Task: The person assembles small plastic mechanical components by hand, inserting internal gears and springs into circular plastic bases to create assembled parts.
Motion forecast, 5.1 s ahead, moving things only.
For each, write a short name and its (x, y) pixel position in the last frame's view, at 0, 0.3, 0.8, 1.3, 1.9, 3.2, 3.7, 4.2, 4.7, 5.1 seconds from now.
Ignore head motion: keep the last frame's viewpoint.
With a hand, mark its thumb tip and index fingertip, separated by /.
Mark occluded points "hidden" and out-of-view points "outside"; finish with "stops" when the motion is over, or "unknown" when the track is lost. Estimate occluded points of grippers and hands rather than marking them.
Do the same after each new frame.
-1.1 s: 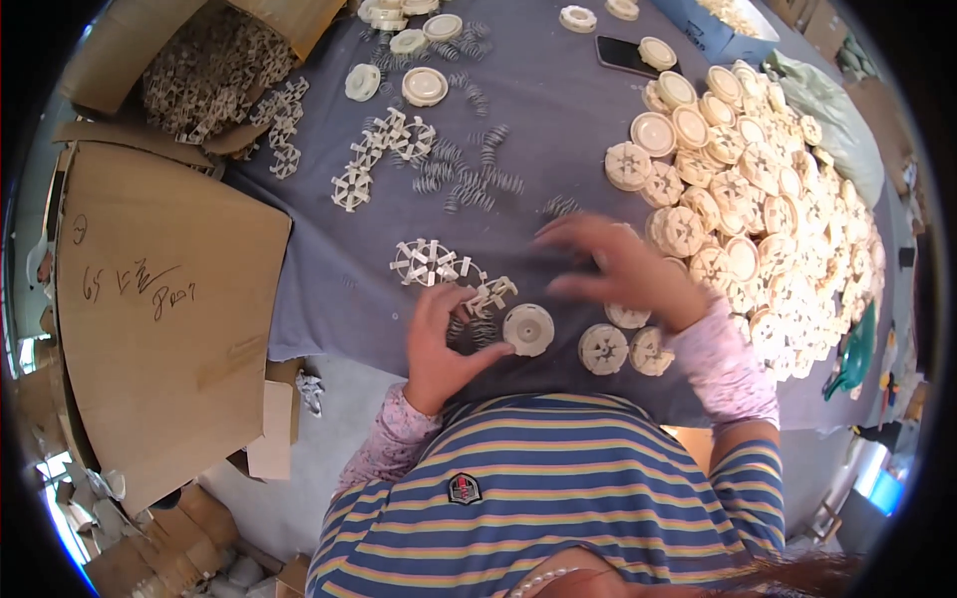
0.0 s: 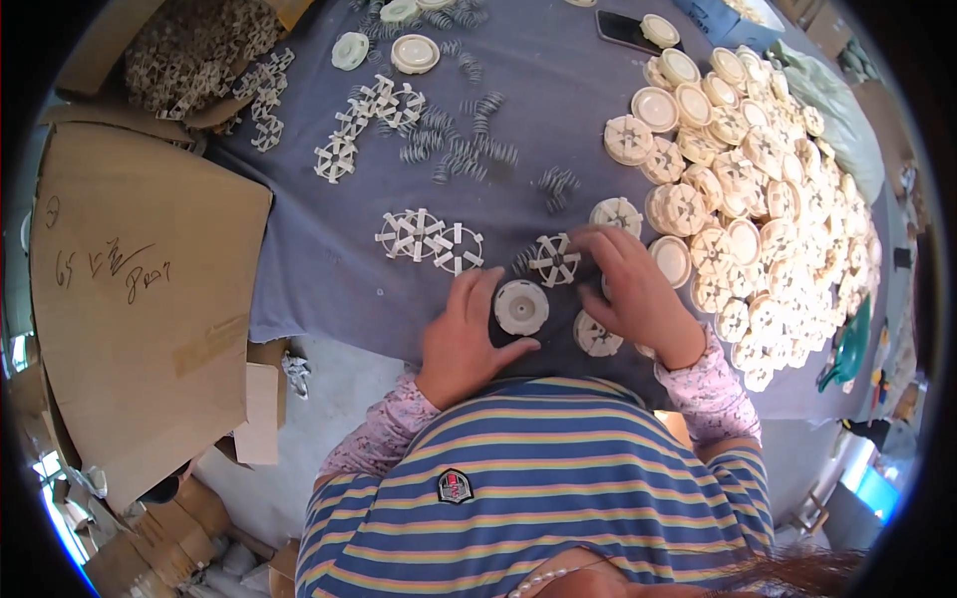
white spoked plastic ring: (555, 259) (573, 240) (578, 268) (590, 254) stops
metal coil spring: hidden hidden (480, 336) (515, 307) (535, 313) (519, 304) (527, 317) stops
metal coil spring: hidden hidden hidden (506, 310) (513, 314) (478, 316) (485, 323) (480, 318) (489, 326) (454, 319)
left hand: (526, 330)/(505, 279) (522, 350)/(519, 287) (492, 335)/(500, 283) (508, 315)/(521, 278) (518, 315)/(525, 298) (515, 326)/(507, 293) (524, 331)/(521, 300) (497, 320)/(500, 291) (516, 328)/(515, 298) (495, 322)/(491, 314)
right hand: (584, 287)/(572, 246) (578, 276)/(580, 214) (586, 305)/(583, 251) (540, 332)/(541, 314) (547, 327)/(547, 293) (548, 324)/(547, 277) (544, 328)/(541, 308) (545, 325)/(544, 295) (592, 275)/(585, 230) (594, 284)/(589, 224)

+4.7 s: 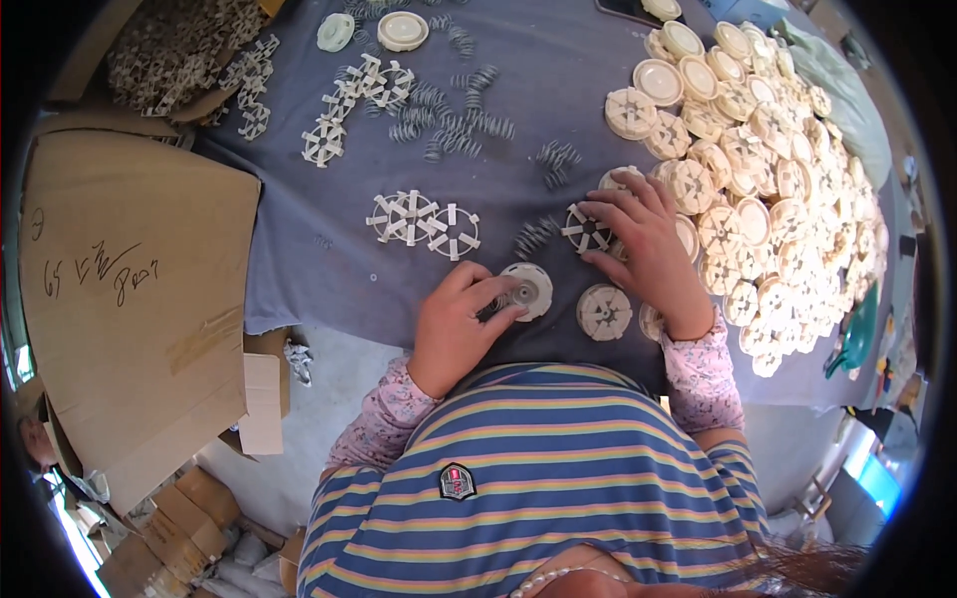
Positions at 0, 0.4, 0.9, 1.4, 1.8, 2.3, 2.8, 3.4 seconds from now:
round cream plastic base: (525, 292) (525, 292) (528, 290) (500, 291) (498, 293) (503, 294) (501, 291) (723, 155)
white spoked plastic ring: (589, 229) (589, 229) (571, 268) (530, 304) (546, 285) (544, 284) (501, 292) (722, 155)
metal coil spring: (487, 309) (450, 304) (491, 311) (463, 305) (468, 314) (476, 315) (453, 311) (462, 318)
left hand: (515, 311)/(513, 280) (493, 306)/(489, 298) (522, 308)/(523, 279) (495, 302)/(490, 270) (496, 314)/(497, 281) (500, 315)/(500, 280) (487, 311)/(479, 270) (473, 289)/(492, 264)
right hand: (594, 254)/(586, 207) (596, 264)/(589, 201) (582, 305)/(574, 239) (540, 333)/(535, 277) (557, 316)/(552, 259) (556, 314)/(550, 259) (509, 329)/(514, 271) (686, 208)/(723, 162)

